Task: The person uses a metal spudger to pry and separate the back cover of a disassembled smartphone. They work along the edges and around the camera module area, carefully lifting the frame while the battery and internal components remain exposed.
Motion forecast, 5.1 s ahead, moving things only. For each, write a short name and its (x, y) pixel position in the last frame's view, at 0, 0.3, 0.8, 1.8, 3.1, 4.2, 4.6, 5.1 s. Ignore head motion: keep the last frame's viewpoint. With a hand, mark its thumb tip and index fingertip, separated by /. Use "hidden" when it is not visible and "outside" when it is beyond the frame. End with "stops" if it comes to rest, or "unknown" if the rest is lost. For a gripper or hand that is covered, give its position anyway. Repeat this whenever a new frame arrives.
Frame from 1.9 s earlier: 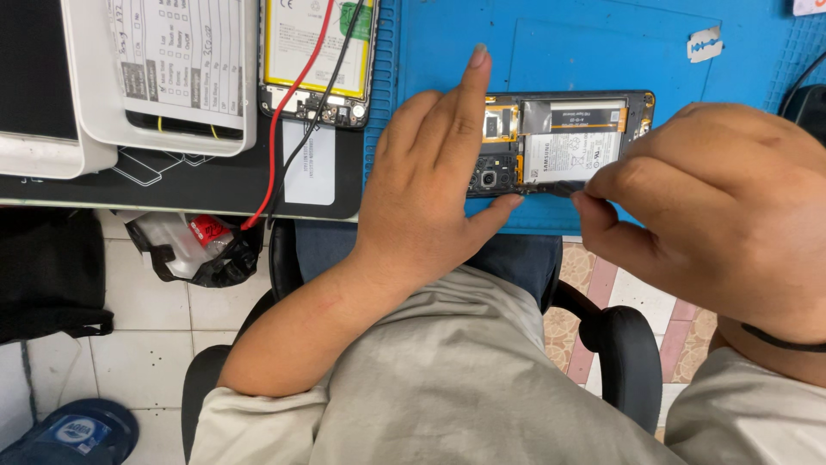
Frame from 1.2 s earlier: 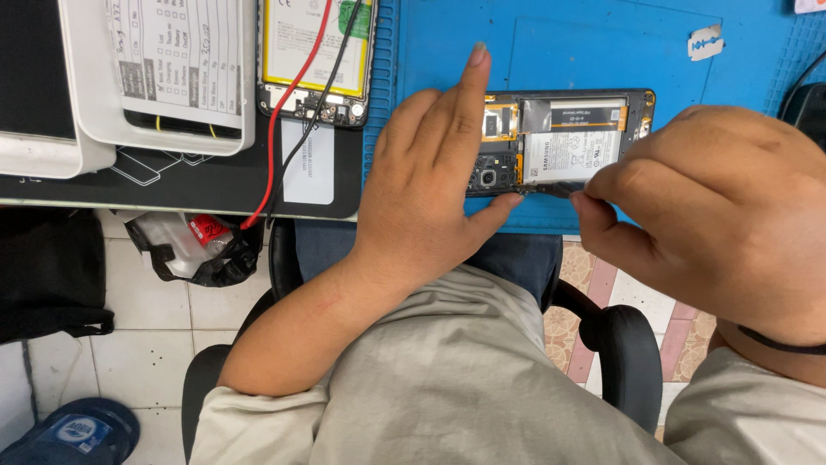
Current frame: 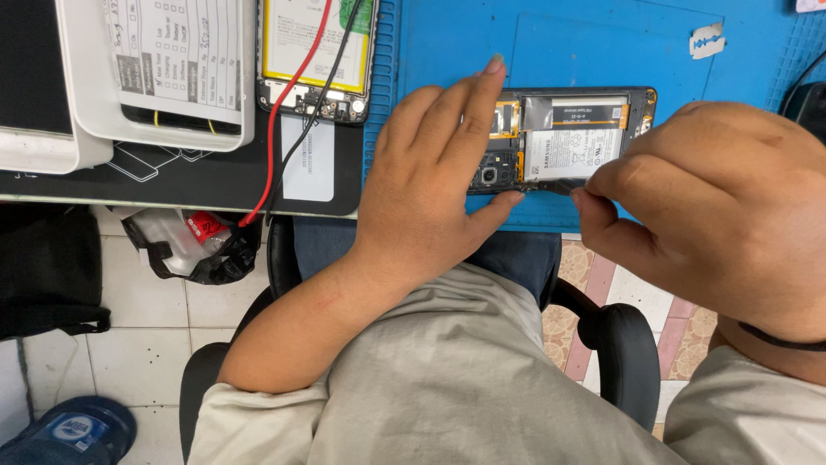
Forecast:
gray metal screwdriver-like pry tool: (569, 185) (556, 188) (569, 179) (565, 181) (540, 191) (557, 187) (593, 181) (597, 166)
left hand: (517, 195)/(501, 64) (512, 196)/(504, 75) (508, 199)/(537, 168) (511, 188)/(535, 167) (501, 195)/(486, 67) (501, 198)/(494, 74) (501, 197)/(500, 99) (509, 198)/(511, 125)
right hand: (588, 188)/(613, 183) (578, 208)/(599, 198) (589, 176)/(612, 171) (585, 182)/(608, 177) (577, 204)/(554, 159) (588, 207)/(570, 150) (628, 190)/(622, 165) (618, 157)/(618, 143)

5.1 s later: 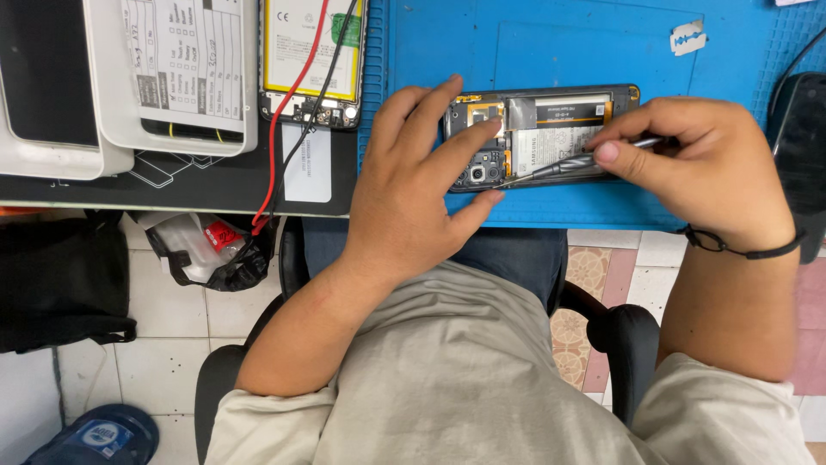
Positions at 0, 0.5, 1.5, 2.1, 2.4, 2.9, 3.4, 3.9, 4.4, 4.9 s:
opened black smartphone with white battery: (541, 137) (542, 138) (542, 143) (537, 141) (537, 141) (533, 138) (499, 109) (531, 144) (537, 144) (540, 141)
gray metal screwdriver-like pry tool: (583, 161) (580, 155) (593, 147) (545, 151) (542, 150) (530, 154) (539, 148) (547, 142) (524, 150) (529, 149)
left hand: (497, 195)/(492, 125) (497, 197)/(491, 128) (495, 196)/(465, 68) (493, 201)/(509, 145) (492, 202)/(505, 143) (492, 202)/(504, 143) (491, 191)/(436, 66) (489, 200)/(440, 70) (497, 198)/(453, 61) (501, 194)/(457, 63)
right hand: (602, 152)/(602, 139) (598, 151)/(592, 138) (610, 148)/(623, 132) (555, 150)/(579, 131) (548, 149)/(572, 130) (535, 159)/(554, 137) (508, 174)/(506, 153) (579, 143)/(581, 118) (548, 147)/(549, 133) (544, 127)/(557, 139)

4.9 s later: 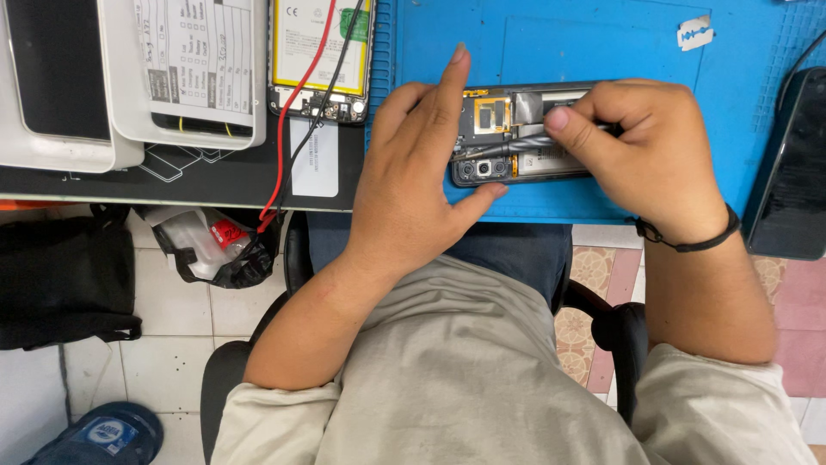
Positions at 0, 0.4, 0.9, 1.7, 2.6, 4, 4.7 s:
opened black smartphone with white battery: (545, 132) (550, 132) (554, 130) (558, 129) (562, 127) (557, 138) (572, 126)
gray metal screwdriver-like pry tool: (534, 141) (532, 152) (534, 152) (558, 150) (543, 163) (617, 128) (625, 110)
left hand: (506, 186)/(461, 52) (504, 188)/(463, 52) (507, 188)/(465, 51) (508, 188)/(469, 50) (510, 186)/(474, 51) (467, 172)/(469, 45) (458, 170)/(562, 78)
right hand: (549, 119)/(563, 131) (546, 146)/(557, 140) (551, 143)/(562, 136) (580, 142)/(593, 133) (553, 160)/(573, 160) (657, 139)/(670, 118) (652, 113)/(659, 107)

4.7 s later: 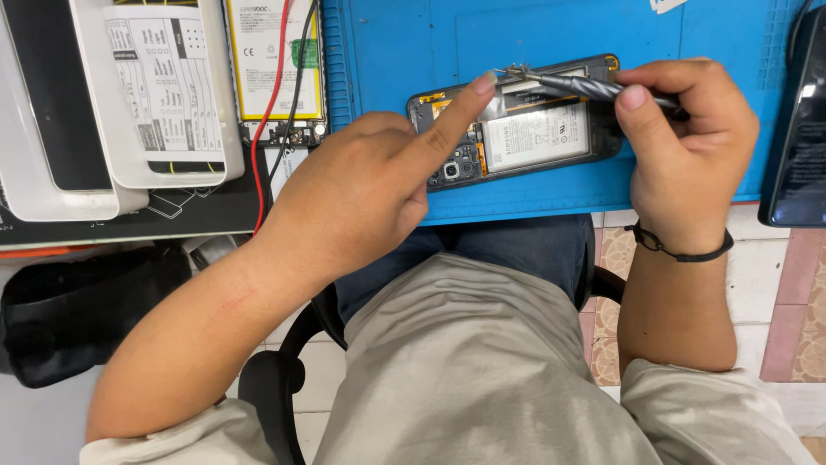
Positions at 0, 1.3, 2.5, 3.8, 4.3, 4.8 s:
opened black smartphone with white battery: (516, 124) (517, 120) (518, 118) (506, 120) (502, 124) (481, 120)
gray metal screwdriver-like pry tool: (594, 89) (598, 88) (600, 88) (594, 100) (470, 166) (436, 174)
left hand: (414, 183)/(484, 79) (397, 165)/(490, 72) (427, 200)/(405, 169) (423, 191)/(411, 170) stops
right hand: (623, 89)/(633, 79) (632, 86)/(638, 90) (633, 89)/(639, 90) (621, 125)/(625, 109) (503, 164)/(501, 154) (477, 168)/(481, 171)

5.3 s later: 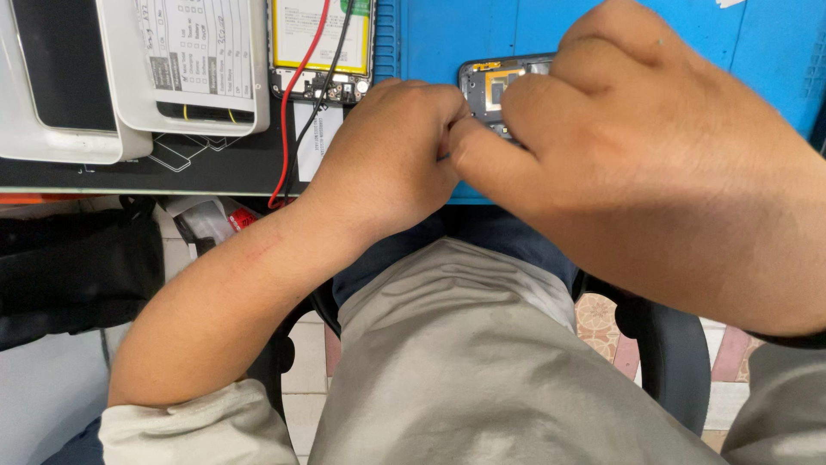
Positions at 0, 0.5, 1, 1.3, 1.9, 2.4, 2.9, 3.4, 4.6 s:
opened black smartphone with white battery: (514, 75) (525, 87) (506, 85) (530, 84) (544, 95) (551, 94) (562, 104) (565, 95) (575, 96)
gray metal screwdriver-like pry tool: hidden hidden hidden hidden hidden (493, 151) (580, 138) (633, 115) (621, 110)
left hand: (448, 154)/(454, 146) (473, 164)/(463, 139) (468, 159)/(456, 146) (455, 155)/(458, 142) (466, 166)/(460, 138) (470, 168)/(461, 138) (466, 160)/(466, 112) (474, 154)/(504, 115) (472, 167)/(490, 141)
right hand: (522, 149)/(482, 133) (552, 154)/(515, 136) (524, 156)/(472, 123) (508, 179)/(468, 137) (531, 190)/(479, 150) (535, 188)/(512, 148) (599, 152)/(612, 122) (652, 130)/(675, 108) (641, 114)/(667, 96)

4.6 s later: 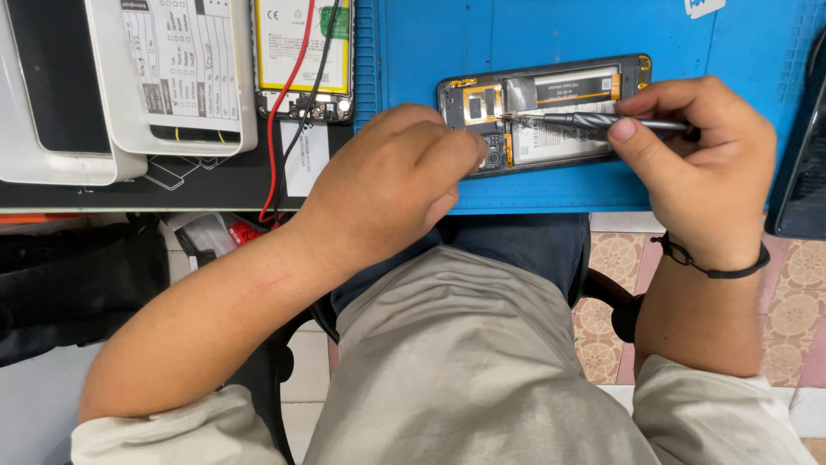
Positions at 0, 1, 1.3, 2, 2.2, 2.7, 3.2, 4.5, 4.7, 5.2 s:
gray metal screwdriver-like pry tool: (596, 121) (584, 136) (575, 136) (555, 142) (591, 131) (620, 124) (609, 139) (527, 152) (522, 153) (519, 155)
left hand: (451, 183)/(465, 159) (451, 141)/(449, 112) (445, 163)/(451, 118) (456, 193)/(455, 135) (467, 193)/(455, 165) (462, 188)/(457, 156) (464, 191)/(465, 158) (463, 192)/(459, 151) stops
right hand: (614, 125)/(639, 107) (606, 129)/(623, 125) (602, 132)/(616, 128) (570, 127)/(588, 118) (606, 126)/(626, 117) (654, 131)/(668, 124) (633, 143)/(649, 130) (546, 143)/(557, 134) (541, 144)/(553, 138) (548, 148)/(558, 143)

